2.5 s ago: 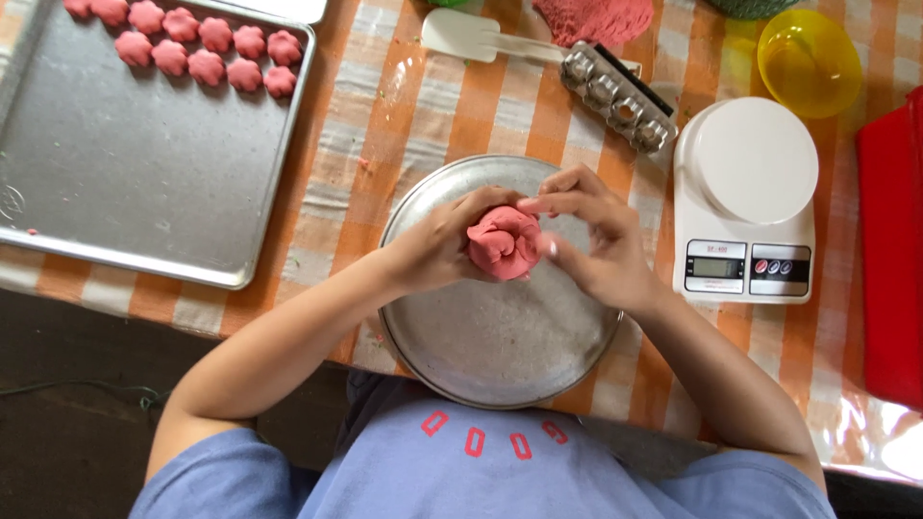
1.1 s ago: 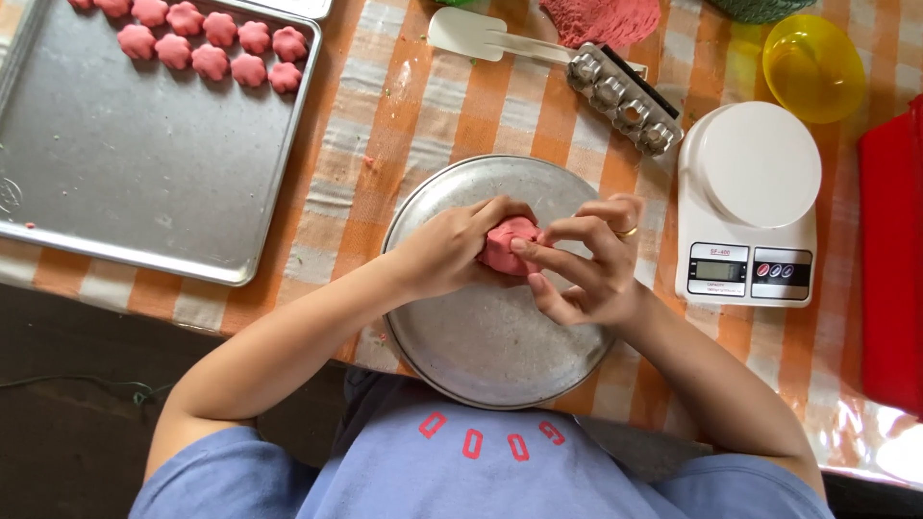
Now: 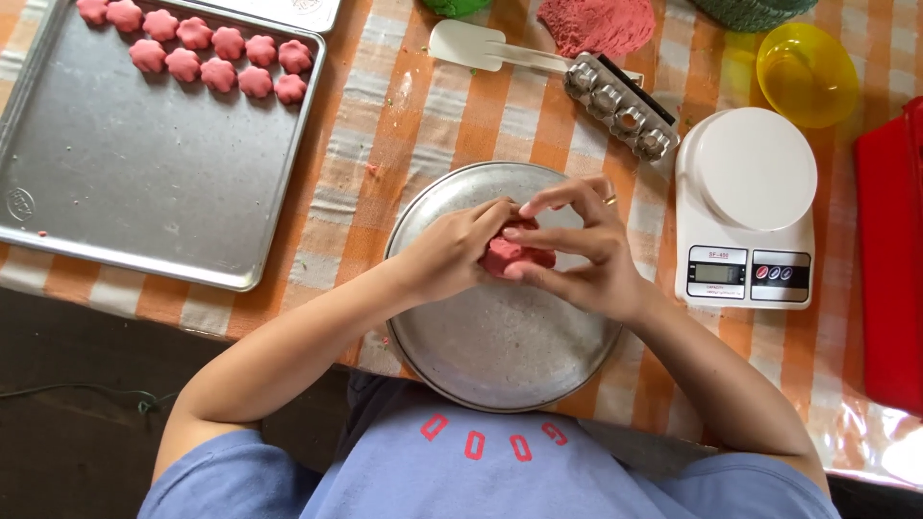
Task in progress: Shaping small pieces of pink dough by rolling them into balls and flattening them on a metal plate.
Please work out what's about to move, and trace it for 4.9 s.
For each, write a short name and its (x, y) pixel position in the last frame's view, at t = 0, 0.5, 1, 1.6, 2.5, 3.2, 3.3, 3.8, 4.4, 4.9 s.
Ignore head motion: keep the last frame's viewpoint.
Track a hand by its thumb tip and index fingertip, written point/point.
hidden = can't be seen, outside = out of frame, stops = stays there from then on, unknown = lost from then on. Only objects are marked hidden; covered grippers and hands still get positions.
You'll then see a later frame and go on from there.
large lump of pink dough: (516, 249) (522, 248) (514, 245) (521, 252) (511, 266) (510, 236) (509, 242) (499, 218) (509, 226) (509, 237)
left hand: (519, 279)/(519, 224) (525, 275)/(530, 196) (529, 267)/(527, 199) (531, 270)/(525, 207) (520, 257)/(523, 240) (529, 251)/(529, 201) (528, 258)/(532, 208) (525, 251)/(515, 181) (504, 242)/(510, 193) (525, 265)/(514, 206)
right hand: (504, 269)/(507, 237) (507, 267)/(507, 249) (523, 281)/(533, 233) (532, 279)/(546, 224) (522, 269)/(525, 220) (544, 245)/(547, 217) (541, 246)/(546, 218) (517, 265)/(536, 213) (509, 255)/(519, 208) (523, 244)/(528, 229)

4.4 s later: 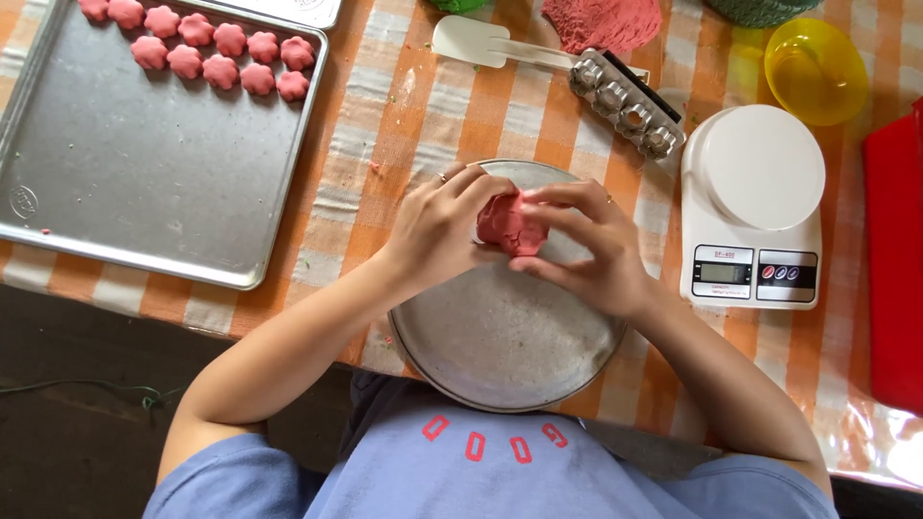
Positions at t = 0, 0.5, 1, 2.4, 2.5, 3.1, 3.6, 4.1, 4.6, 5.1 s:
large lump of pink dough: (512, 225) (513, 236) (515, 240) (524, 237) (524, 236) (519, 240) (523, 248) (529, 250) (538, 252) (542, 248)
left hand: (507, 241)/(514, 191) (529, 264)/(517, 205) (525, 268)/(513, 213) (515, 276)/(526, 201) (523, 279)/(531, 201) (535, 273)/(534, 208) (535, 264)/(536, 218) (536, 257)/(541, 221) (554, 280)/(552, 223) (540, 262)/(549, 223)
right hand: (512, 254)/(523, 206) (527, 243)/(532, 227) (537, 245)/(526, 179) (539, 242)/(545, 218) (548, 261)/(559, 193) (527, 256)/(530, 183) (517, 262)/(517, 195) (519, 256)/(520, 200) (537, 250)/(529, 204) (537, 257)/(527, 201)

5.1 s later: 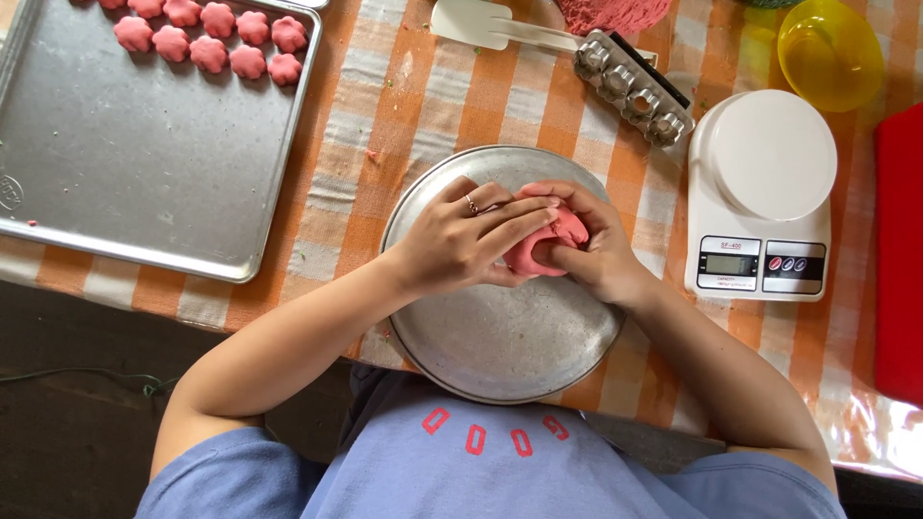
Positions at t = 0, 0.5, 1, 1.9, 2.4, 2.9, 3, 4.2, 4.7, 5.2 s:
large lump of pink dough: (545, 241) (528, 230) (521, 234) (515, 240) (522, 241) (516, 241) stops
left hand: (543, 255)/(553, 215) (539, 265)/(544, 193) (539, 269)/(538, 196) (541, 279)/(538, 201) (543, 275)/(530, 217) (528, 275)/(516, 216) (529, 277)/(517, 217) (518, 237)/(518, 215) (500, 244)/(499, 236) (494, 239)/(493, 230)
right hand: (540, 249)/(529, 191) (545, 256)/(530, 167) (567, 228)/(539, 173) (559, 250)/(558, 236) (552, 237)/(546, 228) (516, 256)/(527, 233) (517, 249)/(530, 238) (555, 217)/(542, 204) (525, 229)/(531, 231) (530, 228)/(532, 230)

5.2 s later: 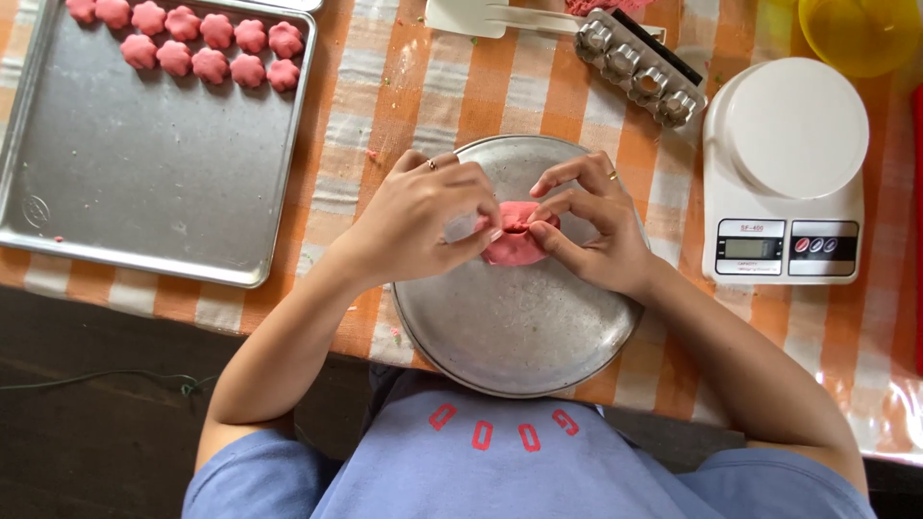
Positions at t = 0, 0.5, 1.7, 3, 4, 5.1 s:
left hand: (495, 234)/(493, 226) (511, 236)/(507, 227) (477, 233)/(472, 233) (526, 275)/(536, 200) (525, 277)/(531, 208) (527, 260)/(527, 197)
right hand: (531, 221)/(534, 223) (519, 237)/(522, 228) (518, 230)/(521, 225) (534, 287)/(536, 208) (528, 216)/(516, 223) (546, 210)/(532, 211)

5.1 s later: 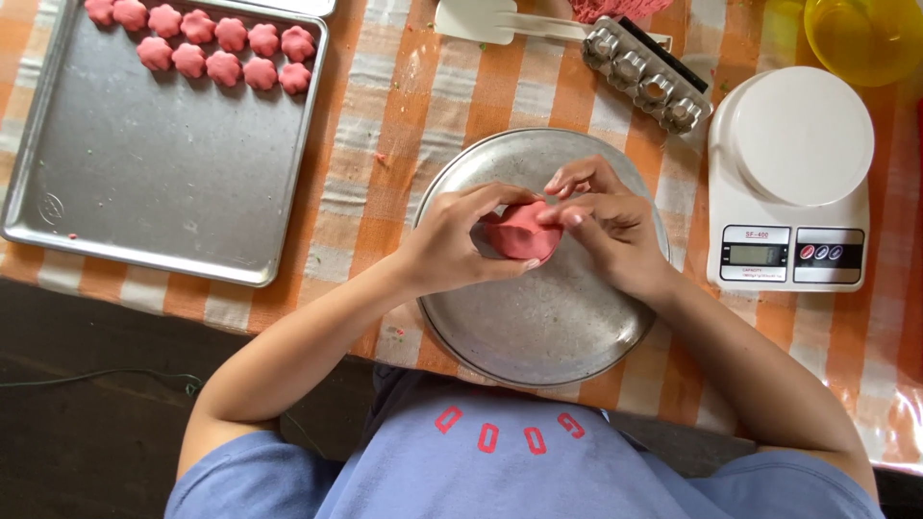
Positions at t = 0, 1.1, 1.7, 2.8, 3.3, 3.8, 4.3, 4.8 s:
large lump of pink dough: (522, 232) (520, 243) (527, 240) (516, 208) (517, 206) (527, 214) (525, 208) (520, 196)
left hand: (533, 263)/(535, 201) (538, 270)/(534, 215) (539, 271)/(542, 216) (539, 248)/(525, 158) (541, 247)/(524, 168) (544, 252)/(533, 180) (538, 245)/(528, 173) (530, 231)/(513, 166)
right hand: (553, 214)/(539, 215) (540, 243)/(545, 229) (515, 277)/(524, 231) (535, 218)/(546, 193) (552, 204)/(551, 205) (569, 212)/(562, 189) (572, 212)/(568, 190) (575, 209)/(562, 179)

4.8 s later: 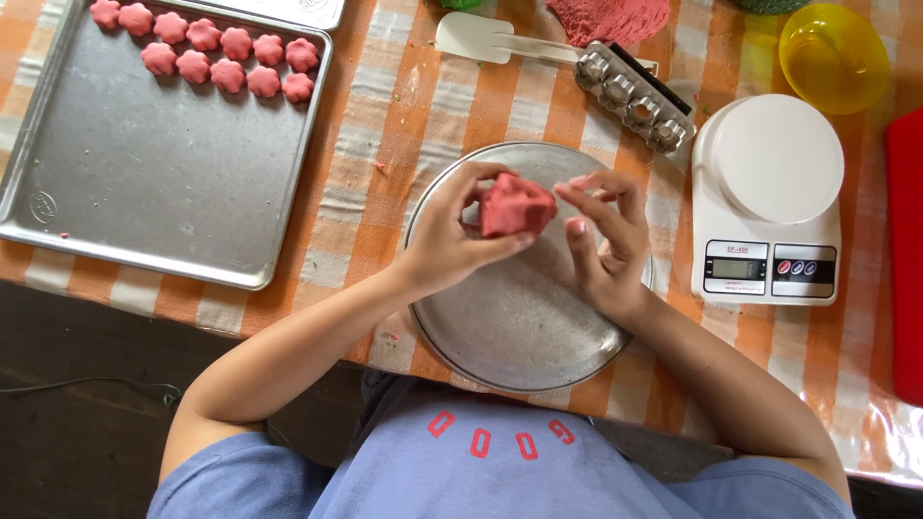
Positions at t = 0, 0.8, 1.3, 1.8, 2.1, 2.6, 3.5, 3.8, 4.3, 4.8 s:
large lump of pink dough: (516, 206) (526, 212) (530, 217) (526, 214) (520, 225) (516, 216) (522, 233) (521, 237) (520, 238) (514, 236)
left hand: (525, 240)/(510, 177) (531, 248)/(512, 182) (520, 219)/(530, 178) (522, 230)/(518, 196) (533, 260)/(533, 187) (531, 248)/(530, 179) (535, 266)/(539, 206) (537, 268)/(539, 214) (534, 249)/(539, 215) (539, 253)/(534, 210)
right hand: (569, 219)/(557, 190) (575, 208)/(561, 187) (520, 256)/(567, 176) (569, 218)/(548, 217) (544, 232)/(547, 191) (561, 232)/(560, 199) (537, 238)/(549, 213) (529, 248)/(541, 225) (522, 252)/(526, 245) (525, 265)/(542, 240)

